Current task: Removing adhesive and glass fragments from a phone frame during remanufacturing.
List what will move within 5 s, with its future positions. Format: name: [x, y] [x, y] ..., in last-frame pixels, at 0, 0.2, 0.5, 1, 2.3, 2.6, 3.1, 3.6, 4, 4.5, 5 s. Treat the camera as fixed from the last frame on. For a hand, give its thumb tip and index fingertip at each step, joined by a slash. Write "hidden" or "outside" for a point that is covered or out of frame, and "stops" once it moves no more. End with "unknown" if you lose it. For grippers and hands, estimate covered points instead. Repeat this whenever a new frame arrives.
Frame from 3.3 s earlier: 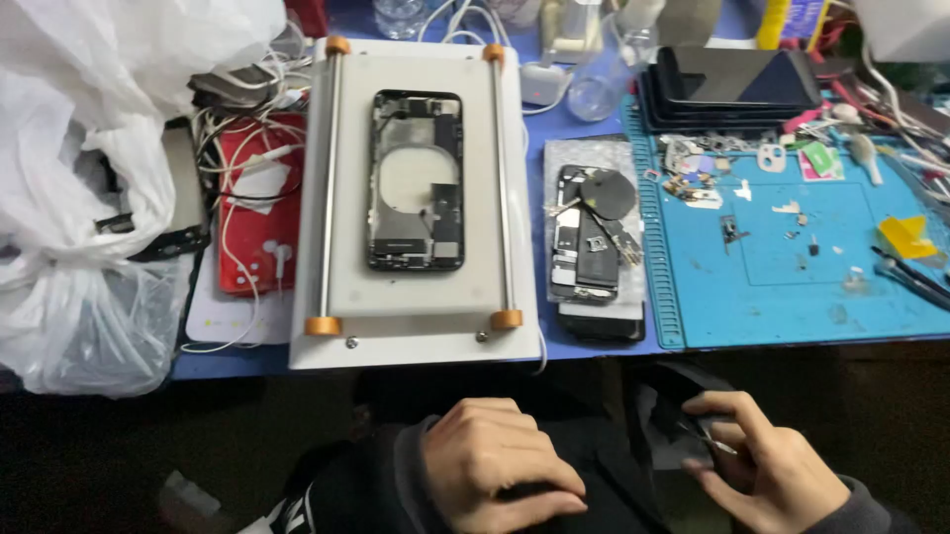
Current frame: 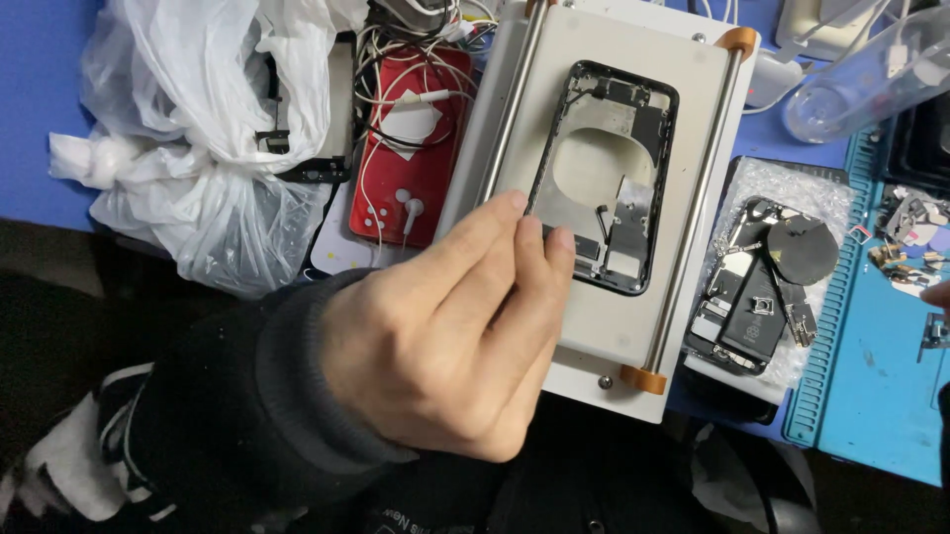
black phone frame with round cutout: [604, 175] [638, 165] [647, 81] [607, 98] [601, 244] [583, 251] [592, 250] [584, 257] [590, 264] [616, 256] [601, 259]
metal scraper tool: hidden hidden outside [881, 119] [795, 361] [799, 401] [774, 362] [764, 377] [810, 380] [806, 337] [802, 295]
left hand: [526, 323]/[541, 230] [545, 265]/[561, 205] [449, 163]/[425, 123] [462, 144]/[465, 100] [547, 262]/[614, 63] [519, 268]/[578, 117] [556, 345]/[600, 196] [584, 380]/[579, 253] [583, 368]/[576, 248] [614, 402]/[572, 187] [586, 442]/[580, 162]

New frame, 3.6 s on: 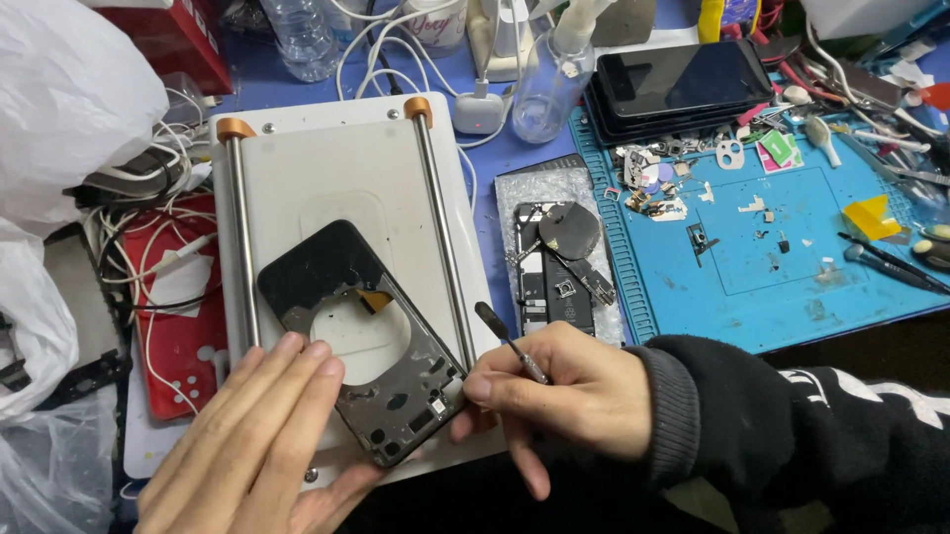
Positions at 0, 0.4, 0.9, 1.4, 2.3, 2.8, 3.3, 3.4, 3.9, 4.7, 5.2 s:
black phone frame with round cutout: [362, 341] [366, 345] [369, 335] [358, 343] [366, 365] [368, 370] [370, 366] [368, 366] [376, 368] stops
metal scraper tool: [533, 368] [559, 354] [539, 323] [519, 292] [581, 327] [552, 379] [581, 356] [576, 316] [542, 324] [588, 337] [558, 311]
left hand: [394, 460]/[323, 358] [380, 453]/[321, 354] [411, 471]/[290, 306] [412, 520]/[282, 283] [397, 524]/[283, 283] [392, 522]/[288, 287] [398, 498]/[289, 279] [399, 494]/[289, 273] [397, 485]/[306, 267] [396, 453]/[312, 268] [364, 434]/[312, 269]
right hand: [477, 384]/[469, 433] [529, 366]/[516, 404] unknown

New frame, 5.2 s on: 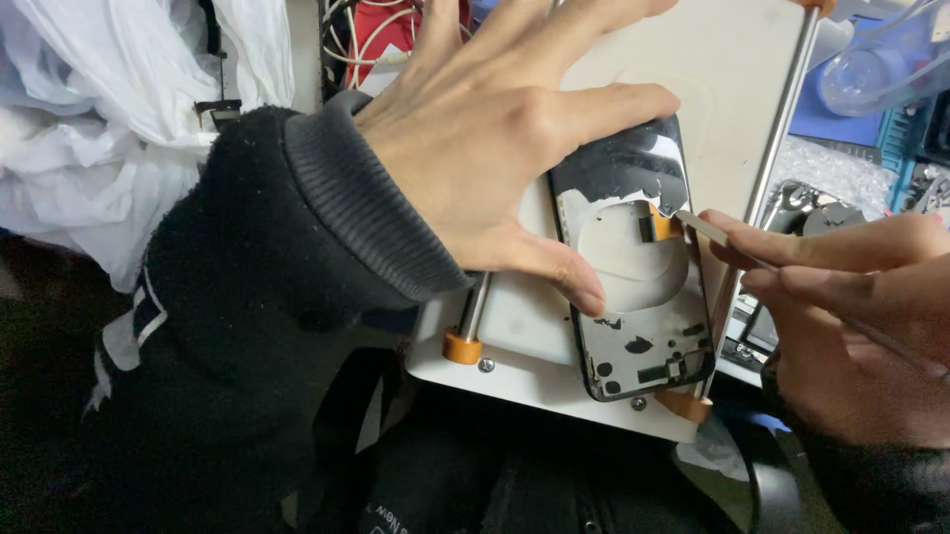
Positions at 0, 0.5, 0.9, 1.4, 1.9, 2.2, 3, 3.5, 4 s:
metal scraper tool: [831, 307] [786, 382] [760, 391] [840, 348] [834, 343] [795, 400] outside [938, 297] [756, 334]
left hand: [583, 315]/[652, 101] [585, 318]/[659, 111] [631, 206]/[647, 122] [626, 143]/[662, 75] [621, 196]/[633, 122] [629, 202]/[633, 128] [617, 208]/[670, 85] [604, 399]/[634, 320] [602, 355]/[611, 339]
right hand: [756, 260]/[725, 238] [735, 307]/[733, 283] [720, 349]/[736, 327] [755, 296]/[734, 255] [745, 279]/[763, 300] [737, 303]/[774, 324] [815, 301]/[898, 309] [886, 287]/[915, 295] [790, 362]/[770, 312]

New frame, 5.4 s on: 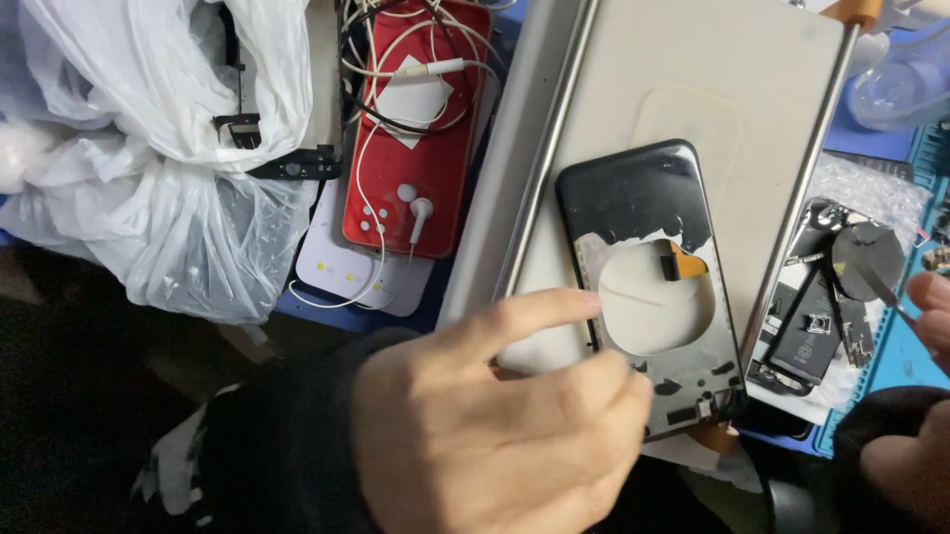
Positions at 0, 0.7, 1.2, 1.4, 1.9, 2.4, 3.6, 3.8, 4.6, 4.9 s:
black phone frame with round cutout: [652, 292] [652, 292] [652, 292] [652, 292] [652, 292] [696, 260] [659, 230] [649, 229] [619, 235] [611, 221]
metal scraper tool: [917, 326] [943, 365] outside outside [872, 400] [818, 377] [786, 401] [771, 409] [817, 345] [820, 345]
left hand: [601, 474]/[598, 440] [556, 264]/[567, 198] [514, 252]/[549, 202] [505, 240]/[540, 193] [532, 226]/[594, 151] [537, 246]/[570, 159] [526, 180]/[559, 125] [491, 164]/[545, 123] [533, 273]/[542, 256] [523, 271]/[522, 260]
right hand: [854, 379]/[881, 334] [913, 390]/[917, 381] [944, 423]/outside outside [818, 421]/[864, 382] [765, 413]/[820, 359] [753, 372]/[762, 326] [734, 369]/[746, 331] [754, 335]/[775, 314] [755, 335]/[776, 311]

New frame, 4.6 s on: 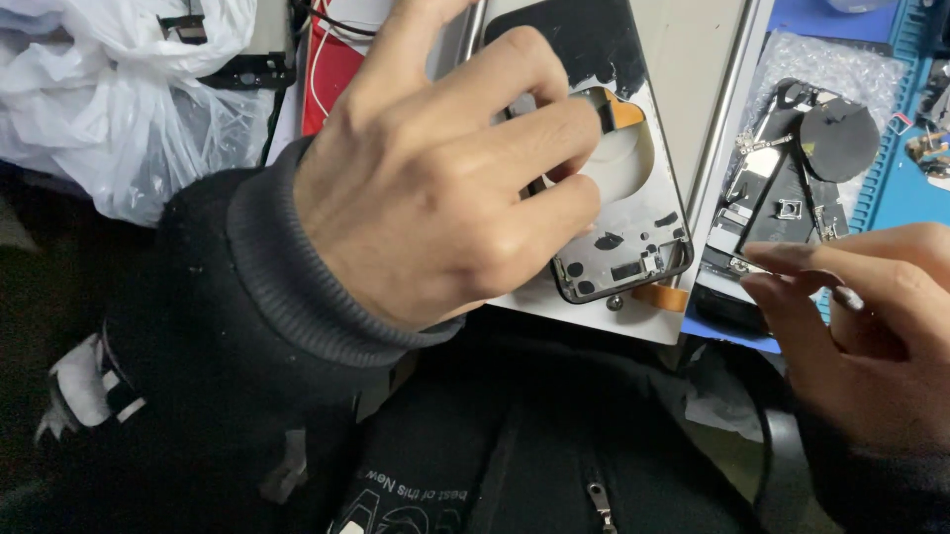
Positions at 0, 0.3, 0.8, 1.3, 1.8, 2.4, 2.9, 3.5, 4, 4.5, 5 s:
black phone frame with round cutout: [594, 148] [587, 135] [594, 133] [593, 137] [578, 145] [562, 151] [565, 159] [576, 164] [565, 162] [545, 155] [554, 161]
metal scraper tool: [824, 285] [827, 284] [890, 284] [861, 276] [828, 268] [795, 316] [767, 320] [768, 353] [737, 359] [735, 330] [741, 331]
left hand: [511, 203]/[521, 185] [501, 203]/[500, 192] [488, 239]/[494, 205] [475, 232]/[484, 195] [490, 251]/[502, 207] [440, 229]/[494, 175] [473, 216]/[480, 94] [518, 226]/[505, 45] [534, 217]/[500, 65] [524, 224]/[516, 97] [524, 221]/[499, 53]
right hand: [757, 279]/[779, 254] [758, 279]/[780, 251] [780, 264]/[789, 250] [922, 355]/[865, 316] [825, 259]/[841, 227] [726, 266]/[776, 284] [692, 266]/[721, 270] [679, 272]/[683, 278] [671, 267]/[683, 286] [659, 257]/[665, 268] [656, 246]/[667, 270]

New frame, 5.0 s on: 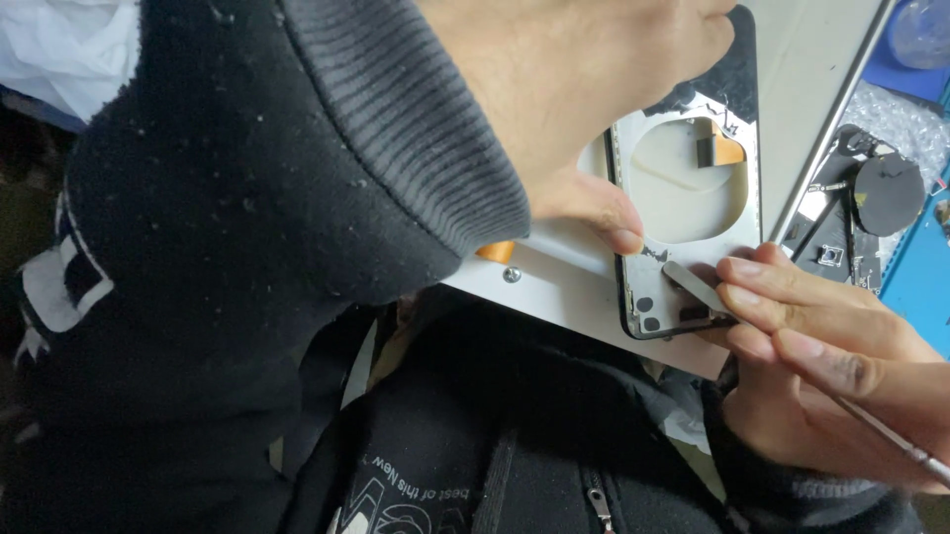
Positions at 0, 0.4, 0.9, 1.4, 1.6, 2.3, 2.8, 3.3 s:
black phone frame with round cutout: [687, 174] [685, 176] [680, 180] [714, 179] [714, 179] [686, 181] [689, 181] [681, 197]
metal scraper tool: [824, 389] [824, 404] [786, 419] [852, 426] [914, 402] [801, 421] [761, 431] [810, 436]
left hand: [630, 226]/[678, 45] [621, 224]/[670, 52] [615, 223]/[680, 54] [652, 214]/[741, 28] [597, 242]/[645, 184] [613, 352]/[625, 323] [589, 337]/[622, 338] [605, 349]/[643, 348]
right hand: [754, 285]/[749, 311] [739, 288]/[745, 313] [720, 315]/[763, 350] [778, 335]/[778, 338] [899, 365]/[857, 334] [720, 324]/[764, 347] [687, 372]/[711, 335] [738, 372]/[766, 366]

